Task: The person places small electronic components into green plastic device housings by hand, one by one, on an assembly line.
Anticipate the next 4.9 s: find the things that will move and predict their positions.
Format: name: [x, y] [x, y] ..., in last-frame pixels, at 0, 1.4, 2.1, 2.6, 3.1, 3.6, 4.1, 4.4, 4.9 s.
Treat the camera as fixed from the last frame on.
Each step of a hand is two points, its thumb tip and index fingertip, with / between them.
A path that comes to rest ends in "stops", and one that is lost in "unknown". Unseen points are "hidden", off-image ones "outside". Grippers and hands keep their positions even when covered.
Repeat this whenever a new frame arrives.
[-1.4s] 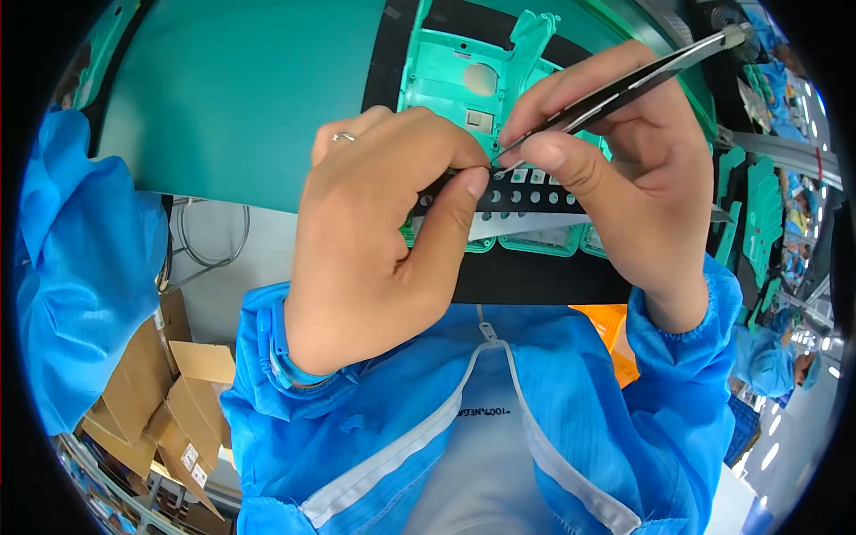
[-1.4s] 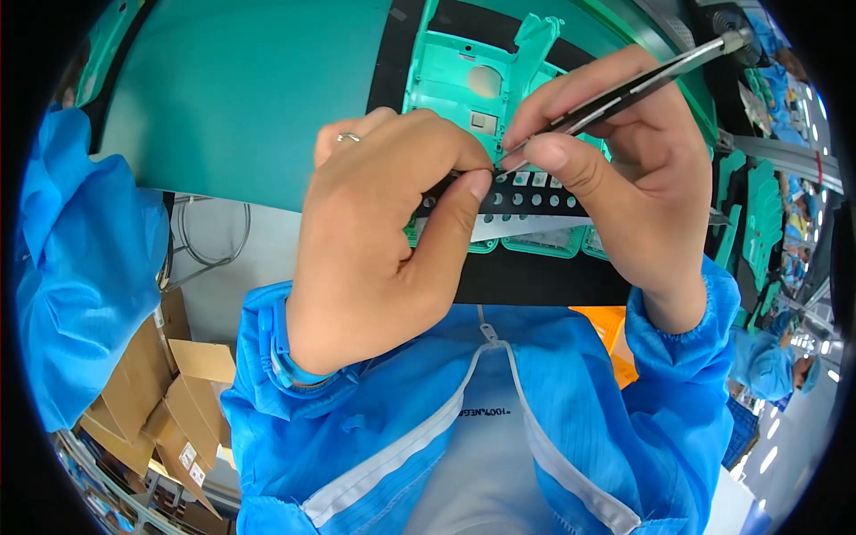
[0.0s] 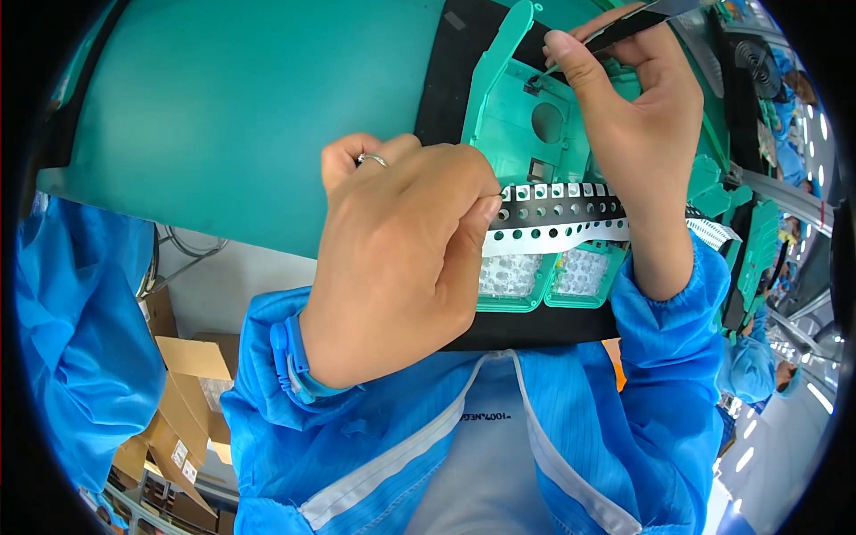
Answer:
metal tweezers with black grip: [622, 29] [773, 121] [664, 280] [696, 285] [722, 290] [722, 311] [722, 325] [746, 360] [449, 2]
perforated strip of adhesive pads: [568, 214] [611, 253] [573, 329] [496, 380] [613, 385] [623, 328] [590, 284] [564, 306] [235, 159]
black foam tray with four green housings: [575, 181] [575, 181] [542, 202] [540, 233] [614, 254] [743, 359] [735, 269] [737, 259] [737, 259]
left hand: [468, 200]/[476, 207] [501, 232]/[510, 233] [393, 247]/[407, 248] [329, 169]/[364, 67] unknown
right hand: [549, 38]/[578, 43] [732, 108]/[728, 93] [653, 298]/[652, 273] [714, 295]/[713, 287] [687, 297]/[683, 274] [722, 388]/[734, 376] [725, 322]/[720, 324] [739, 357]/[741, 349] [406, 25]/[388, 28]

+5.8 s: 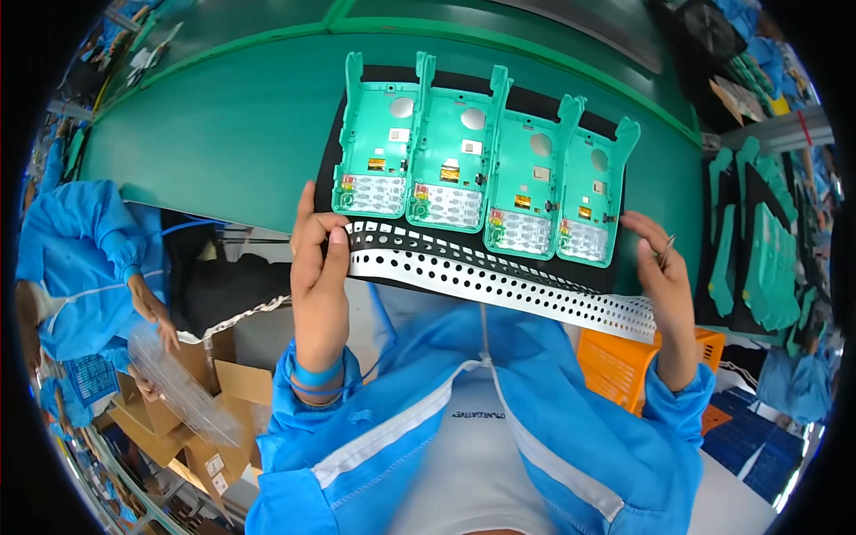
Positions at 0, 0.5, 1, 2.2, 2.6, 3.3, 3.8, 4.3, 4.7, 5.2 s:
metal tweezers with black grip: [663, 254] [593, 328] hidden [570, 134] [578, 210] [641, 113] [640, 118] [632, 118] [665, 136] [538, 141]
perforated strip of adhesive pads: [495, 274] [466, 279] [636, 234] [556, 203] [529, 216] [597, 201] [592, 210] [589, 216] [581, 224] [513, 219]
left hand: [334, 230]/[347, 221] [306, 231]/[318, 224] [505, 188]/[508, 183] [496, 188]/[503, 181] [500, 195]/[504, 196] [497, 186]/[499, 183] [494, 191]/[495, 188] [488, 192]/[490, 187] [480, 205]/[492, 191] [461, 209]/[467, 193]
right hand: [636, 241]/[623, 222] [599, 309]/[600, 293] unknown

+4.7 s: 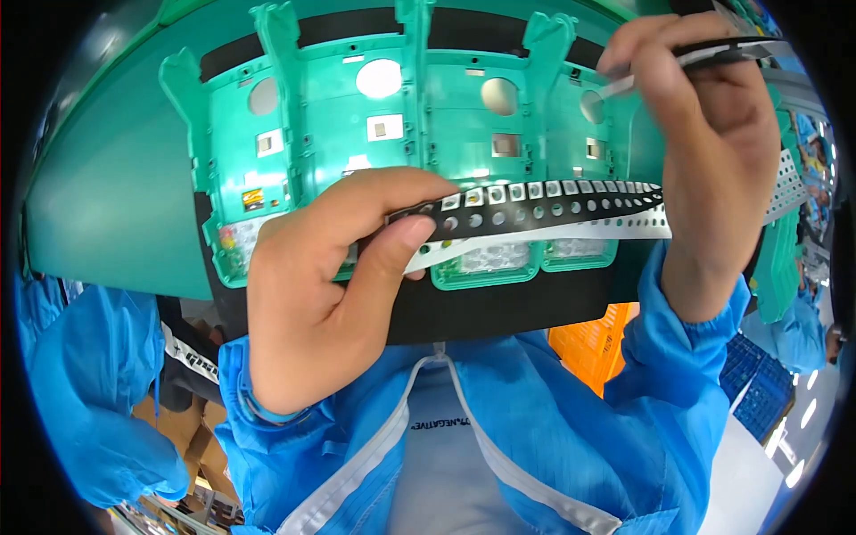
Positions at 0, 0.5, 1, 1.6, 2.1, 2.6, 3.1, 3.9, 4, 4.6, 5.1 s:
metal tweezers with black grip: [698, 58] [485, 104] [450, 94] outside outside outside [515, 1] [332, 70] [333, 79] [312, 466] outside
perforated strip of adhesive pads: [582, 211] [473, 237] [455, 232] [479, 184] [470, 167] [471, 170] [470, 172] [368, 227] [369, 227] [358, 208] [345, 169]
small black square pad: hidden hidden hidden [489, 56] [474, 66] [473, 67] [477, 67] [418, 70] [407, 71] [313, 90] hidden
left hand: [415, 222]/[429, 191] [389, 239]/[391, 210] [375, 236]/[384, 224] [314, 201]/[309, 209] [307, 192]/[309, 192] [308, 192]/[306, 196] [308, 190]/[300, 190] [288, 215]/[291, 215] [292, 215]/[292, 219] [262, 247]/[261, 263] [242, 207]/[234, 208]
right hand: [623, 35]/[648, 43] [377, 212]/[413, 153] [358, 200]/[394, 154] [502, 9]/outside [471, 19]/[495, 14] [468, 19]/[489, 11] [475, 31]/[495, 7] [281, 198]/[288, 146] [278, 199]/[285, 146] [267, 337]/[258, 380] [365, 13]/outside

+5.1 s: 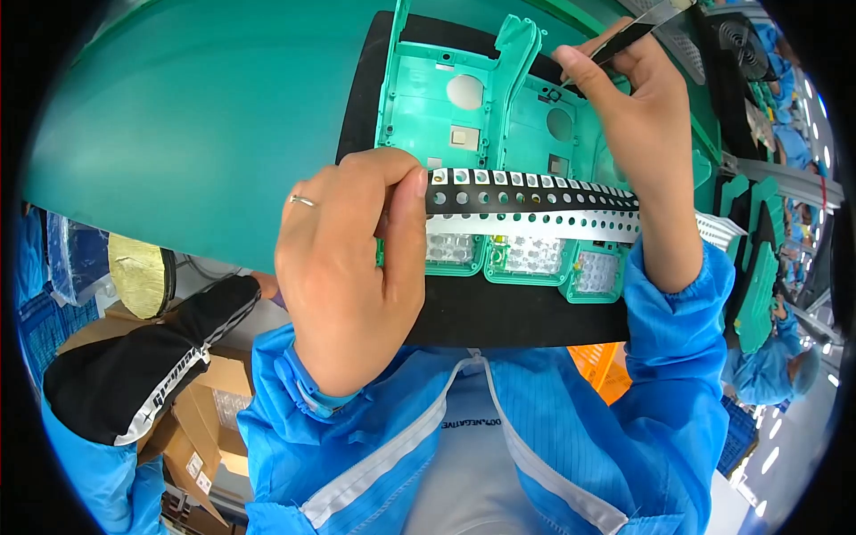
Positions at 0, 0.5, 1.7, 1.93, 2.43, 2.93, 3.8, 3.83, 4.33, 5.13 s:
metal tweezers with black grip: [622, 40] [598, 48] [775, 198] [793, 227] [699, 302] [617, 397] [580, 399] [580, 397] [587, 386] [527, 452]
perforated strip of adhesive pads: [568, 203] [551, 185] [553, 200] [575, 226] [569, 298] [471, 382] [387, 402] [387, 400] [387, 400] [364, 432]
left hand: [405, 187]/[408, 186] [405, 166]/[406, 163] [403, 171]/[408, 168] [337, 212]/[345, 202] [174, 349]/[170, 317] [306, 454]/[296, 459] [503, 383]/[509, 368] [504, 382]/[509, 368] [509, 390]/[507, 382] [379, 407]/[384, 399]
right hand: [564, 55]/[581, 53] [544, 62]/[565, 64] [607, 39]/[633, 40] [765, 227]/[759, 204] [704, 279]/[690, 267] [561, 376]/[574, 346] [530, 375]/[532, 368] [528, 374]/[532, 367] [521, 381]/[531, 381] [523, 465]/[479, 426]

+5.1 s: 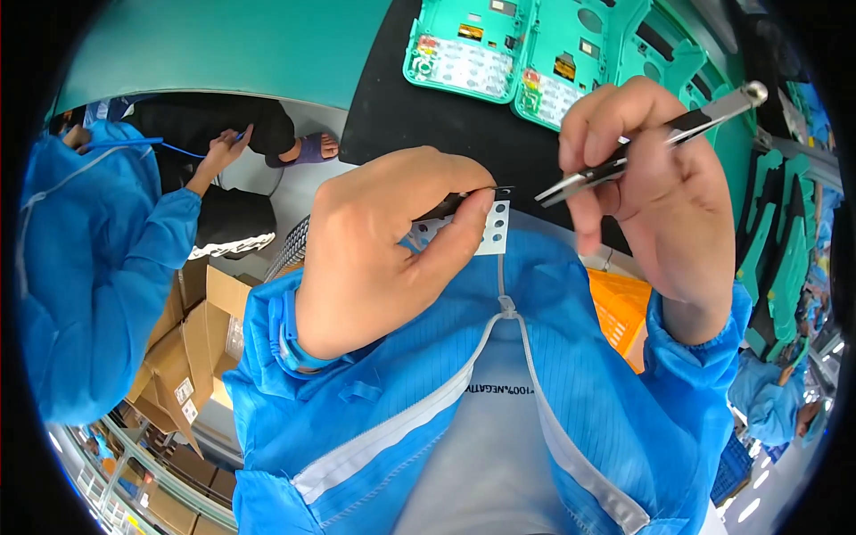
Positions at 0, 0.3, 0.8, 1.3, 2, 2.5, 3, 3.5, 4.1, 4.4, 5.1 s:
metal tweezers with black grip: [642, 147] [555, 81] [573, 91] [555, 3] outside outside outside outside [668, 223] [667, 235] [796, 324]
perforated strip of adhesive pads: [441, 230] [394, 196] [426, 178] [348, 150] [367, 94] [365, 109] [364, 111] [365, 108] [345, 131] [351, 128] [740, 236]
black foam tray with four green housings: [542, 80] [542, 80] [542, 80] [542, 80] [542, 80] [542, 80] [542, 80] [542, 80] [532, 129] [534, 133] [777, 248]
small black square pad: hidden [471, 162] [485, 150] [477, 66] [468, 3] [470, 11] [472, 11] [472, 10] hidden hidden hidden
left hand: [467, 197]/[477, 180] [434, 166]/[436, 159] [458, 160]/[458, 149] [345, 116]/[346, 114] [351, 78]/[353, 74] [348, 90]/[349, 88] [349, 90]/[349, 89] [349, 85]/[348, 89] [344, 93]/[357, 95] [355, 100]/[357, 104] [791, 237]/[784, 242]
right hand: [645, 129]/[590, 152] [483, 126]/[504, 93] [497, 137]/[519, 108] [479, 34]/[481, 28] outside outside outside outside [655, 231]/[649, 216] [639, 243]/[650, 215] [789, 319]/[794, 310]

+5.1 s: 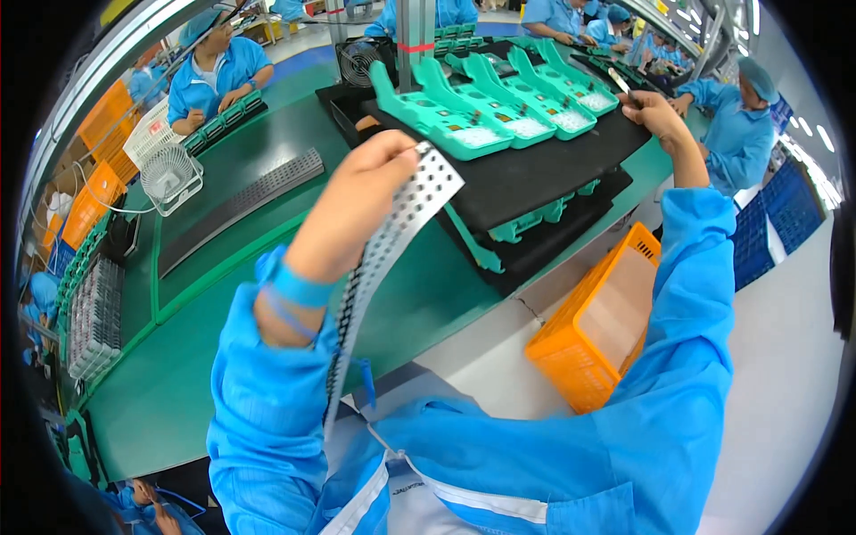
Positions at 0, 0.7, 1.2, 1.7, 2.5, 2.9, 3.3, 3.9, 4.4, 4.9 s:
metal tweezers with black grip: [629, 95] [512, 226] [262, 470] [340, 441] [383, 435] [385, 434] [383, 430] [389, 421] [398, 395] [381, 434]
perforated strip of adhesive pads: [374, 261] [298, 308] outside [293, 498] [295, 459] [298, 468] [299, 463] [355, 447] [354, 443] [299, 471]
black foam tray with four green housings: [502, 134] [518, 139] stops
left hand: [412, 157]/[420, 168] [290, 209]/[298, 211] unknown
right hand: [620, 107]/[614, 97] [598, 160]/[583, 155] [246, 486]/[229, 461] [326, 456]/[324, 446] [368, 429]/[350, 422] [378, 430]/[355, 427] [377, 427]/[356, 422] [385, 423]/[367, 412] [390, 400]/[375, 387] [375, 418]/[351, 411]

